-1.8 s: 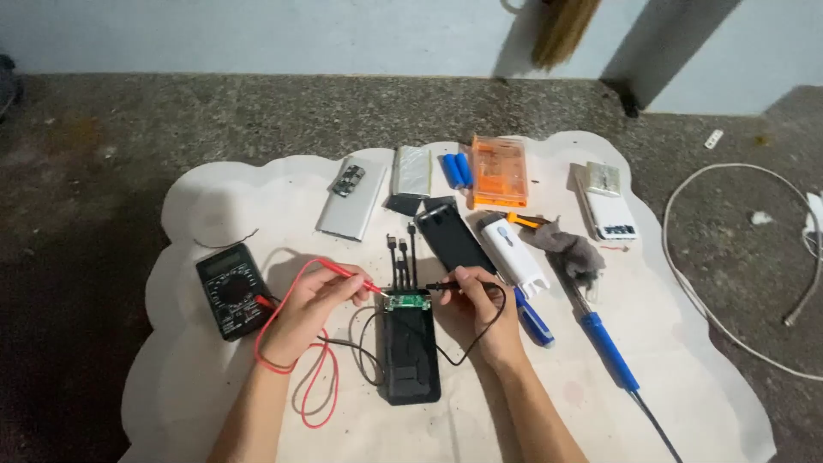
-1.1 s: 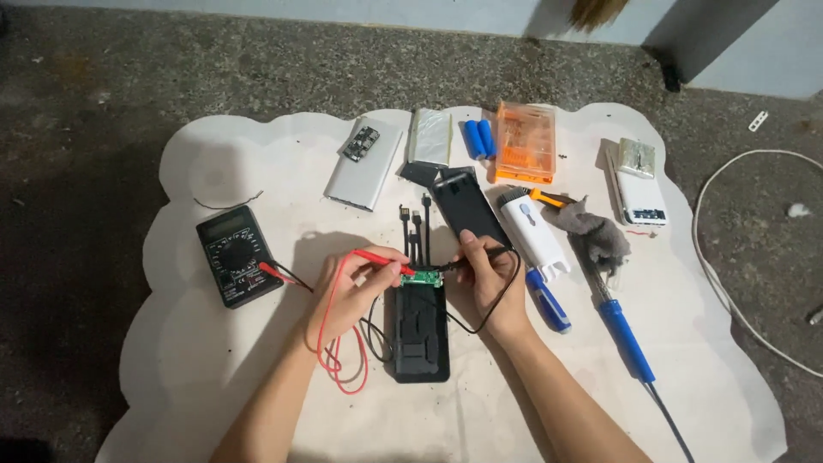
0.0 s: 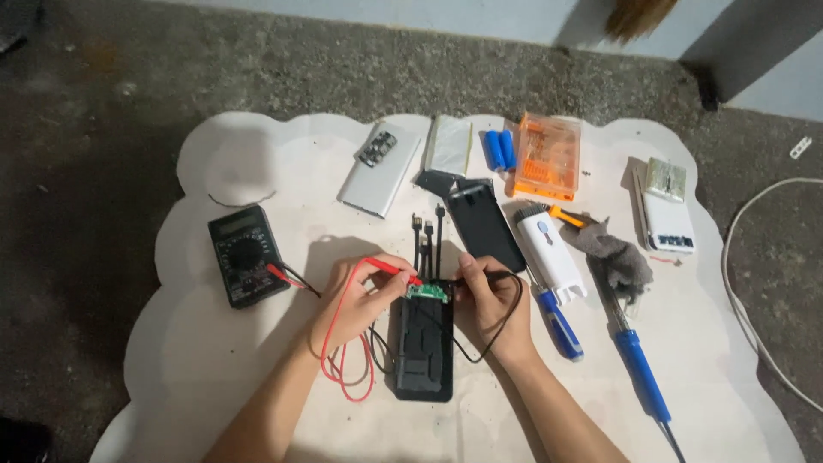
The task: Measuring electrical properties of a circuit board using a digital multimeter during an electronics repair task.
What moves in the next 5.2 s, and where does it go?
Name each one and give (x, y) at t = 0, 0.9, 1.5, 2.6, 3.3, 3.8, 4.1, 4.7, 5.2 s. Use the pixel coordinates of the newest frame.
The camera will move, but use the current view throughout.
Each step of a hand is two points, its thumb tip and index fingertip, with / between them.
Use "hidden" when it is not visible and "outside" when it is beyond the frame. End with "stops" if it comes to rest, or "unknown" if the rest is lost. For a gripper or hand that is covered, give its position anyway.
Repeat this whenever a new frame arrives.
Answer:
left hand: (408, 275)/(415, 275) (408, 273)/(415, 272) (416, 274)/(422, 273) (415, 276)/(424, 274) (414, 270)/(424, 278) (416, 271)/(425, 274) (414, 267)/(424, 270) (396, 268)/(397, 276) (397, 266)/(396, 277)
right hand: (460, 255)/(452, 284) (456, 260)/(448, 284) (473, 252)/(460, 282) (470, 253)/(457, 284) (482, 252)/(471, 285) (472, 265)/(466, 303) (474, 261)/(466, 299) (471, 261)/(455, 283) (463, 261)/(453, 290)

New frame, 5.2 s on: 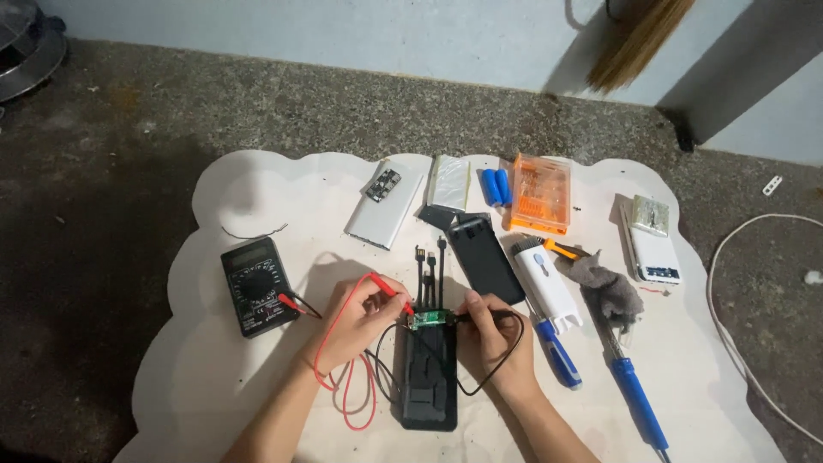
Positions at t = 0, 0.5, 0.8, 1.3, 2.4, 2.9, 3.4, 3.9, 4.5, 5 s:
red multimeter probe: (391, 292) (387, 290) (393, 303) (388, 298) (386, 295) (383, 295) (373, 301) (369, 328) (380, 336) (381, 341)
black multimeter probe: (485, 316) (488, 313) (484, 302) (465, 305) (469, 300) (472, 296) (486, 306) (496, 322) (485, 343) (483, 346)
left hand: (404, 297)/(403, 308) (402, 293)/(401, 302) (406, 311)/(404, 324) (401, 302)/(404, 313) (401, 298)/(401, 313) (398, 299)/(400, 309) (387, 300)/(395, 299) (381, 327)/(391, 326) (392, 336)/(403, 327) (395, 341)/(407, 332)
right hand: (467, 292)/(457, 320) (477, 288)/(459, 309) (470, 300)/(458, 299) (446, 327)/(447, 316) (446, 325)/(449, 310) (449, 321)/(456, 307) (475, 308)/(469, 296) (495, 326)/(479, 316) (468, 339)/(463, 331) (466, 342)/(458, 329)

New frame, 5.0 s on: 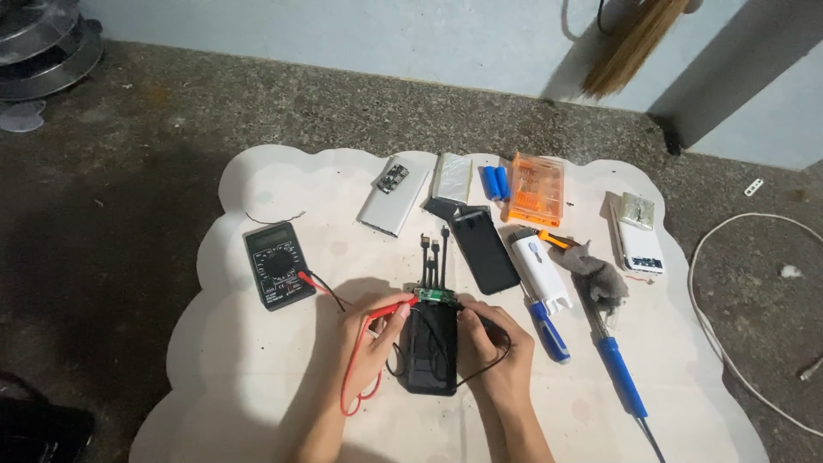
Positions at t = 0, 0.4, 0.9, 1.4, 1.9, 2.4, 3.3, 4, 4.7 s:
red multimeter probe: (390, 309) (391, 308) (395, 309) (395, 309) (394, 303) (396, 302) (398, 272) stops
black multimeter probe: (480, 318) (480, 319) (471, 323) (464, 323) (481, 277) (470, 280) (471, 278) (475, 286) (479, 286)
left hand: (402, 309)/(412, 303) (401, 308)/(411, 299) (405, 311)/(414, 298) (406, 311)/(416, 299) (405, 305)/(416, 298) (406, 301)/(414, 292) (407, 275)/(414, 283) stops
right hand: (465, 313)/(458, 303) (461, 312)/(456, 307) (451, 318)/(448, 302) (449, 320)/(445, 304) (479, 263)/(469, 284) (458, 270)/(454, 297) (458, 267)/(461, 302) (458, 274)/(447, 293) (465, 275)/(450, 294)

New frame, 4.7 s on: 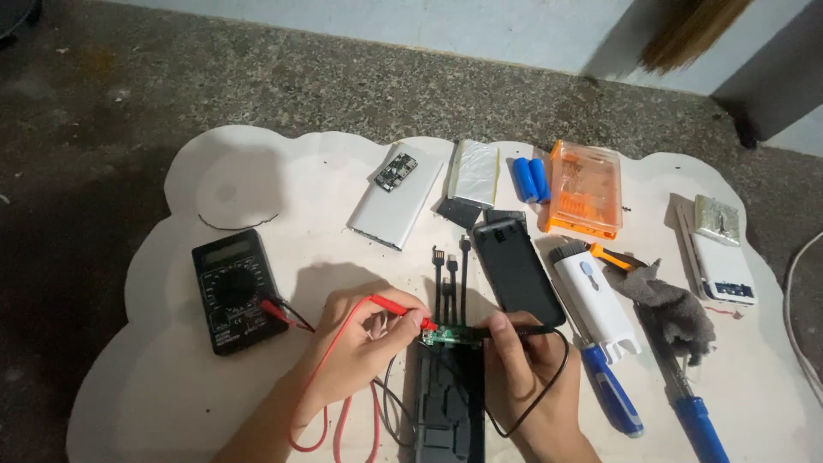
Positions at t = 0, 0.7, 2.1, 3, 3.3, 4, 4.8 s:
right hand: (496, 313)/(474, 338) (483, 317)/(482, 358) (487, 313)/(474, 340) (487, 312)/(474, 329) (483, 310)/(473, 335) stops

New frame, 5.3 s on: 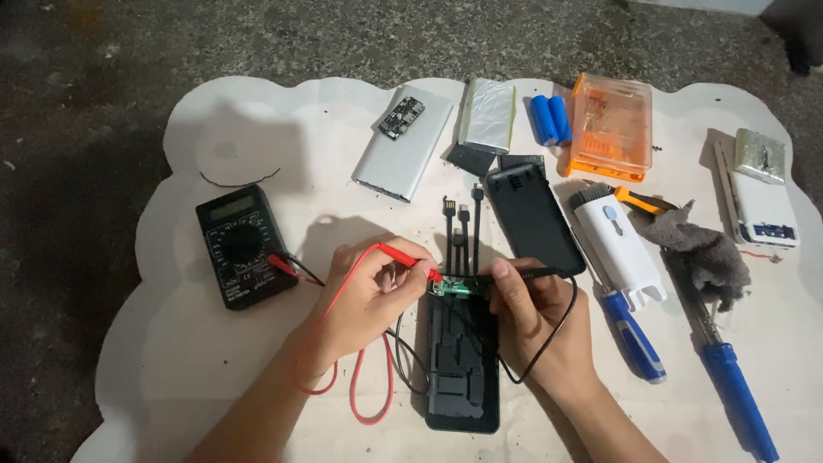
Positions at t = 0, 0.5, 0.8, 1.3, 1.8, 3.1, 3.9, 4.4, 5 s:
black multimeter probe: (525, 274) (525, 273) (523, 274) (522, 274) (530, 275) (519, 297) (520, 302) (521, 310) (521, 316)
right hand: (497, 264)/(483, 284) (496, 265)/(481, 281) (496, 264)/(483, 293) (491, 258)/(481, 281) (511, 251)/(495, 275) (492, 299)/(480, 287) (492, 300)/(482, 294) (491, 308)/(482, 293) (489, 314)/(480, 301)

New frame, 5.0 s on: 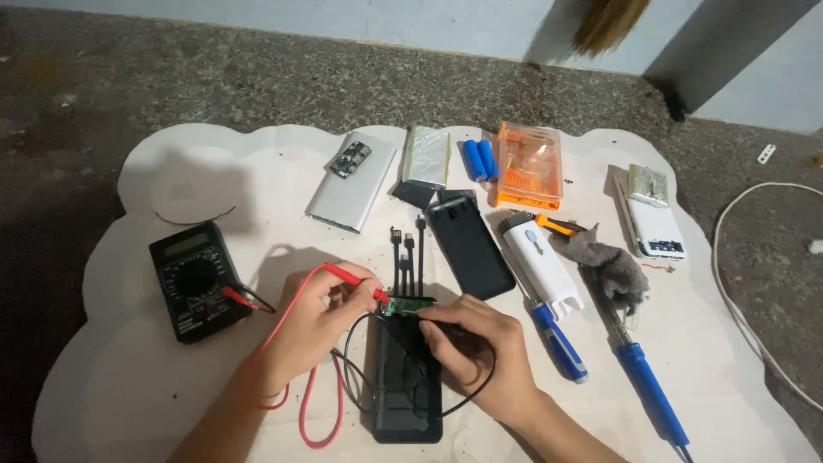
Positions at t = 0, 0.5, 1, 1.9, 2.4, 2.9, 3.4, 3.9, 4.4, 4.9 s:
red multimeter probe: (356, 282) (355, 281) (354, 281) (351, 286) (318, 286) stops
black multimeter probe: (453, 328) (450, 324) (448, 319) (450, 323) (360, 394) (363, 456) stops
green circuit board: (406, 306) (406, 306) (406, 306) (406, 306) (406, 306) (406, 306) (405, 319) (383, 291) (399, 267) (409, 274)
white cleaning brush: (540, 264) (540, 264) (540, 264) (540, 264) (540, 264) (540, 257) (549, 239) (482, 294) (482, 294) (522, 313)
left hand: (374, 286)/(378, 293) (371, 285)/(374, 301) (370, 286)/(372, 299) (365, 289)/(369, 298) (341, 281)/(362, 238) (407, 327)/(401, 280) (397, 309)/(395, 315) (388, 299)/(397, 271) (379, 292)/(394, 249) (380, 293)/(406, 260)
right hand: (424, 327)/(416, 317) (423, 323)/(415, 312) (424, 319)/(416, 312) (423, 323)/(416, 311) (400, 392)/(365, 367) (529, 266)/(550, 234) (540, 264)/(567, 228) (476, 330)/(498, 282) (468, 319)/(489, 282) (516, 338)/(539, 262)

